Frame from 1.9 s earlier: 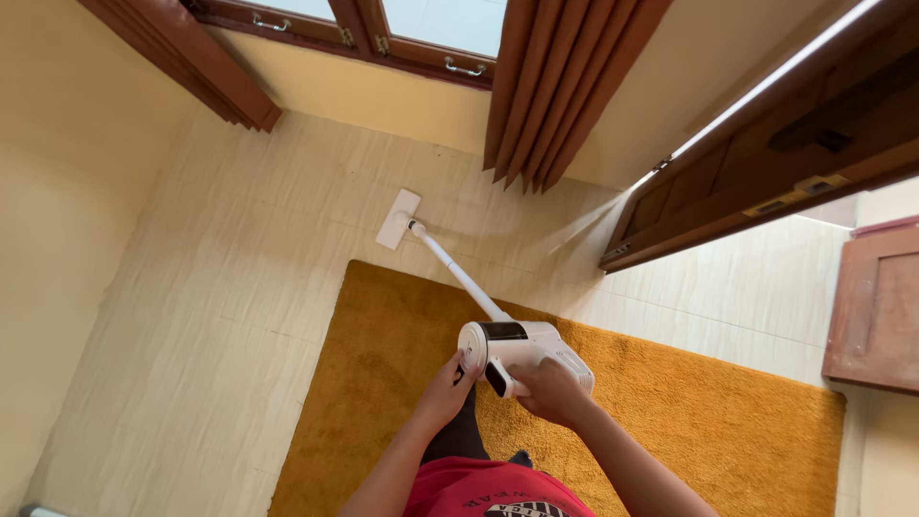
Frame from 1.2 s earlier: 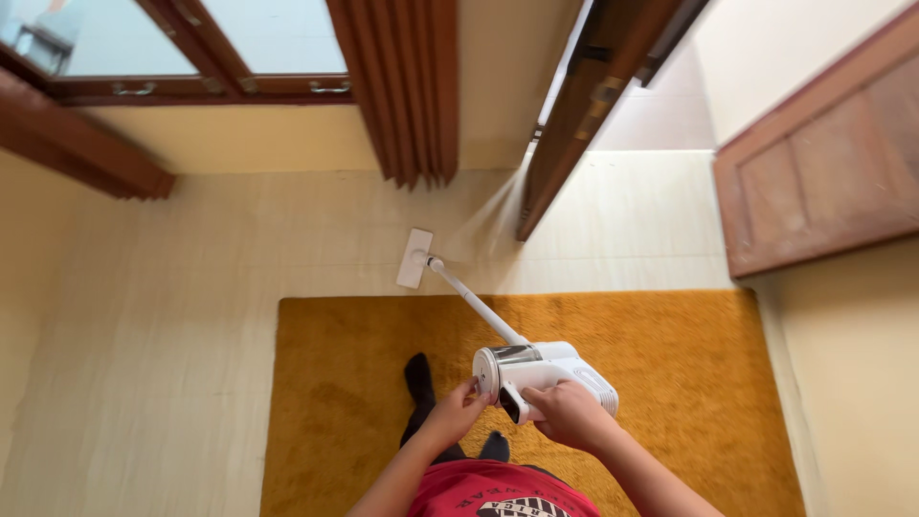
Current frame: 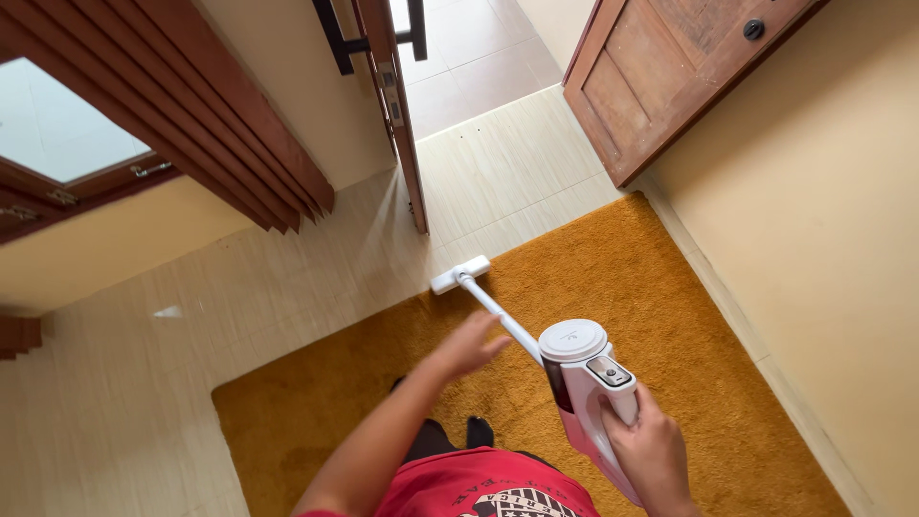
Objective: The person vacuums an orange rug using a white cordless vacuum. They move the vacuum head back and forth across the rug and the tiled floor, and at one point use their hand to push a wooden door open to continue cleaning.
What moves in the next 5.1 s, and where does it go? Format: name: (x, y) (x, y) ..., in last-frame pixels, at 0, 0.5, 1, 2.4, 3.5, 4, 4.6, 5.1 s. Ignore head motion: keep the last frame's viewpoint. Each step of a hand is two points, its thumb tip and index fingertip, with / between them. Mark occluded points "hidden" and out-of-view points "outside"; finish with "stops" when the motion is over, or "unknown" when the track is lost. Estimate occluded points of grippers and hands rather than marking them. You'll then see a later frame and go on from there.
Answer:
white cordless stick vacuum: (574, 353) (519, 326) (475, 338) (429, 291) (468, 188) (463, 181) (465, 233) (457, 299)
wooden door with long black bar handle: (391, 93) (376, 71) (373, 71) (302, 57) (287, 38) (281, 46) stops
left hand: (510, 340)/(502, 314) (394, 164)/(409, 136) (369, 137)/(398, 107) (295, 149)/(303, 108) (318, 156)/(297, 111) (340, 177)/(329, 142) (376, 274)/(366, 259) (361, 294)/(359, 282)
right hand: (601, 401)/(617, 390) (531, 371)/(551, 358) (480, 385)/(500, 374) (424, 335)/(443, 323) (478, 220)/(485, 210) (473, 213)/(478, 206) (468, 269)/(480, 263) (453, 340)/(470, 332)

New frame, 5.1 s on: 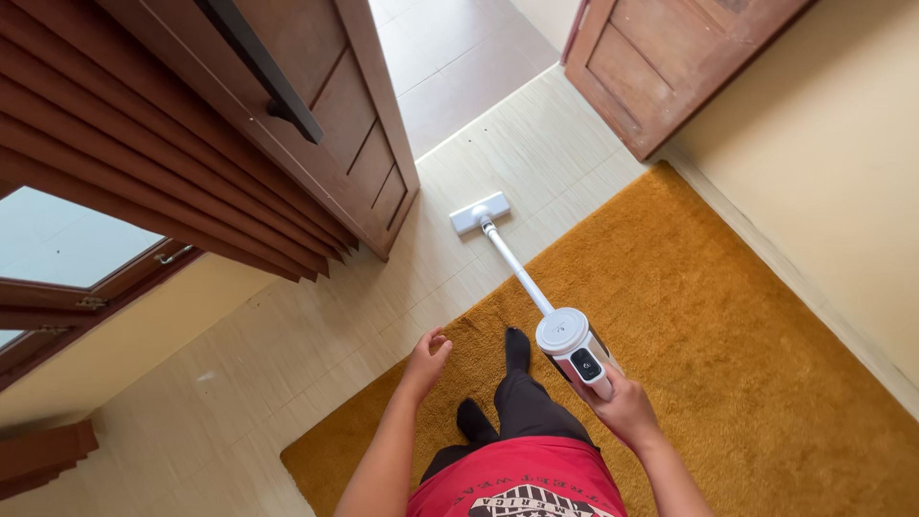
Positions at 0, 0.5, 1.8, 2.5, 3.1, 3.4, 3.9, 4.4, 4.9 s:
white cordless stick vacuum: (566, 337) (585, 379) (549, 215) (542, 230) (581, 337) (581, 383) (518, 373) (489, 365) (485, 356)
left hand: (449, 343)/(439, 328) (439, 353)/(439, 345) (448, 346)/(448, 341) (476, 340)/(475, 336) (492, 377)/(492, 369) (482, 407)/(483, 399) (460, 409)/(463, 401) (452, 411)/(454, 403) (478, 416)/(481, 406)
right hand: (575, 384)/(587, 370) (603, 434)/(611, 416) (561, 246)/(572, 238) (559, 266)/(565, 255) (604, 389)/(601, 366) (605, 439)/(594, 420) (540, 417)/(534, 406) (515, 407)/(508, 390) (508, 396)/(505, 376)

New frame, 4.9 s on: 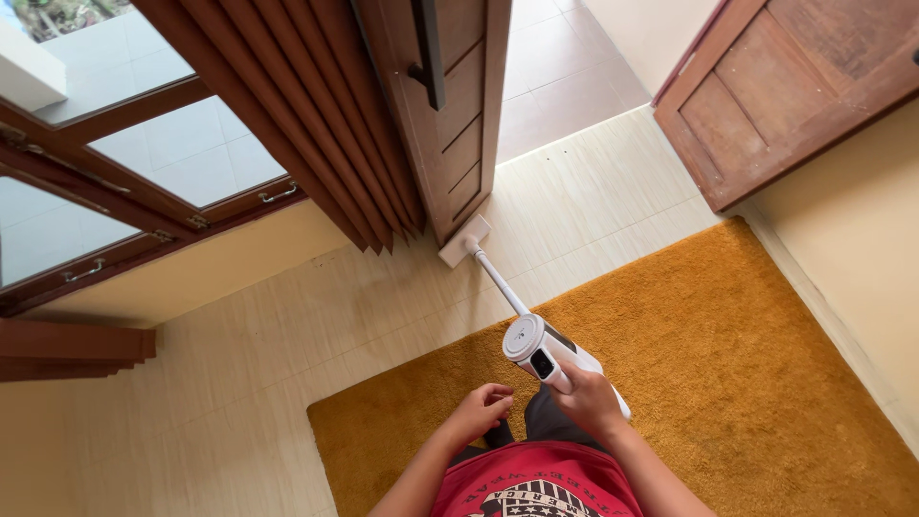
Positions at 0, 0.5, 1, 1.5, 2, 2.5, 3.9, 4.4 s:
white cordless stick vacuum: (533, 340) (508, 347) (504, 383) (491, 454) (464, 484) (446, 419) (314, 401) (321, 420)
left hand: (510, 400)/(512, 393) (534, 394)/(536, 389) (527, 428)/(536, 425) (516, 500)/(506, 511) outside (459, 459)/(451, 476) (296, 446)/(289, 441) (303, 473)/(296, 466)
right hand: (549, 381)/(549, 363) (524, 396)/(522, 368) (519, 469)/(527, 425) outside outside outside outside outside

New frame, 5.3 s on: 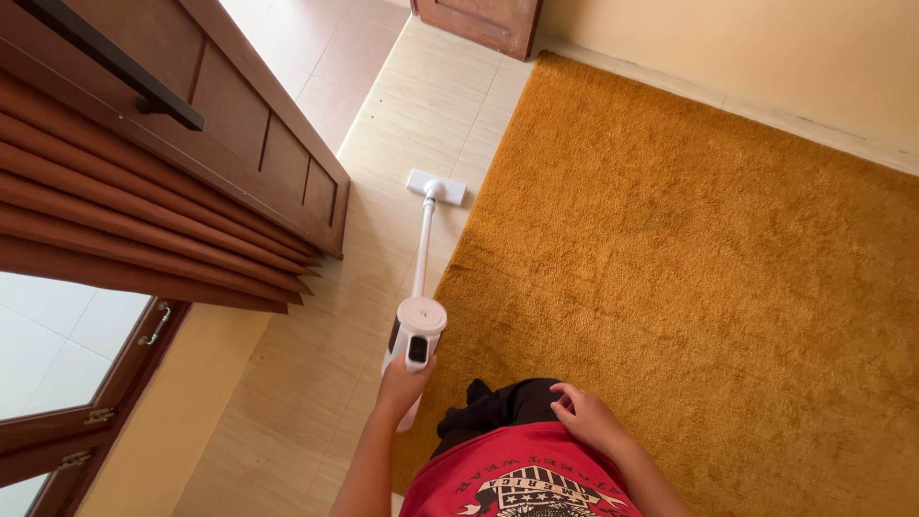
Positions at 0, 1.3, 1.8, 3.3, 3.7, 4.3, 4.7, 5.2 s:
white cordless stick vacuum: (419, 323) (394, 371) (436, 309) (421, 296) (416, 291) (352, 371) (318, 415) (305, 435)
left hand: (433, 359)/(426, 362) (413, 418)/(400, 418) (451, 344)/(440, 346) (434, 337)/(432, 336) (425, 339)/(428, 334) (306, 429)/(320, 412) (274, 445)/(283, 434) (269, 450)/(278, 437)
right hand: (554, 406)/(554, 391) (542, 379)/(542, 365) (562, 383)/(562, 368) (435, 371)/(435, 337) (406, 365)/(425, 335) (327, 428)/(352, 407) (296, 476)/(319, 457) (280, 496)/(304, 478)

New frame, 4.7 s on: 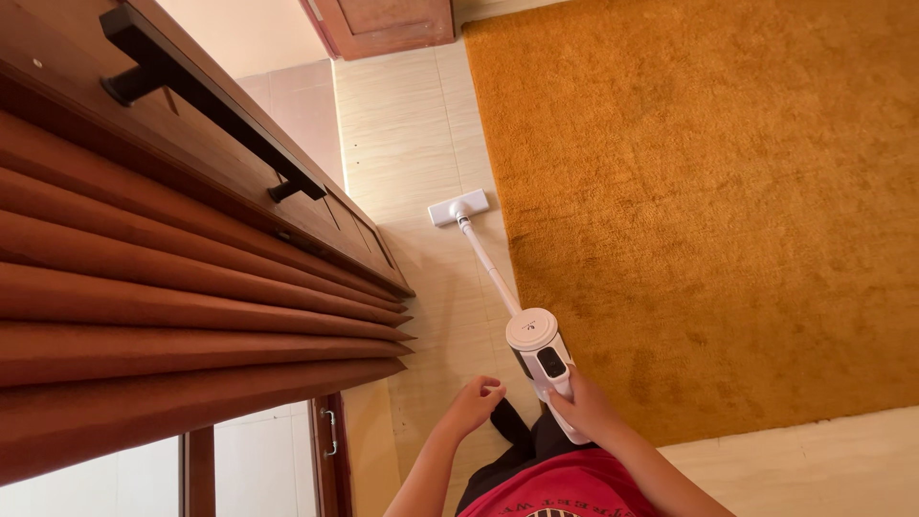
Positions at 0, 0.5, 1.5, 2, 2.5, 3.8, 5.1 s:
white cordless stick vacuum: (533, 336) (536, 355) (564, 367) (549, 300) (536, 326) (606, 199) (535, 128)
left hand: (502, 390)/(496, 386) (501, 396)/(493, 390) (505, 386)/(496, 382) (497, 395)/(489, 393) (470, 401)/(463, 400) (540, 290)/(531, 295) (518, 274)/(511, 284)
right hand: (551, 391)/(554, 372) (551, 410)/(555, 392) (588, 420)/(589, 402) (561, 342)/(566, 331) (544, 375)/(551, 369) (639, 236)/(634, 219) (567, 147)/(552, 137)

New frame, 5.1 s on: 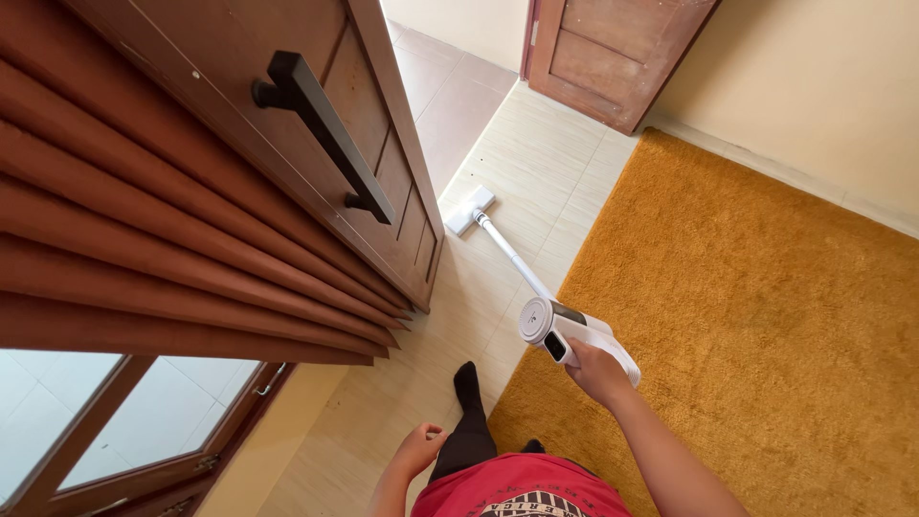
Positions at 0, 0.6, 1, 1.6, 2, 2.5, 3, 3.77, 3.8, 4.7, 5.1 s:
white cordless stick vacuum: (551, 322) (588, 388) (638, 441) (601, 406) (558, 368) (572, 390) (604, 449) (590, 370) (588, 366) (554, 249) (609, 252)
left hand: (447, 433)/(441, 430) (466, 413)/(452, 394) (486, 431)/(476, 414) (466, 445)/(459, 440) (457, 446)/(451, 440) (514, 417)/(511, 411) (577, 443)/(565, 439) (555, 363)/(556, 363) (551, 359)/(553, 360) (497, 336)/(497, 340) (557, 311)/(553, 316)
right hand: (565, 364)/(561, 342) (603, 441)/(601, 413) (646, 499)/(645, 476) (612, 457)/(608, 436) (572, 414)/(573, 399) (582, 439)/(578, 412) (610, 510)/(617, 488) (598, 420)/(604, 405) (597, 414)/(602, 400) (573, 285)/(572, 273) (643, 287)/(640, 274)

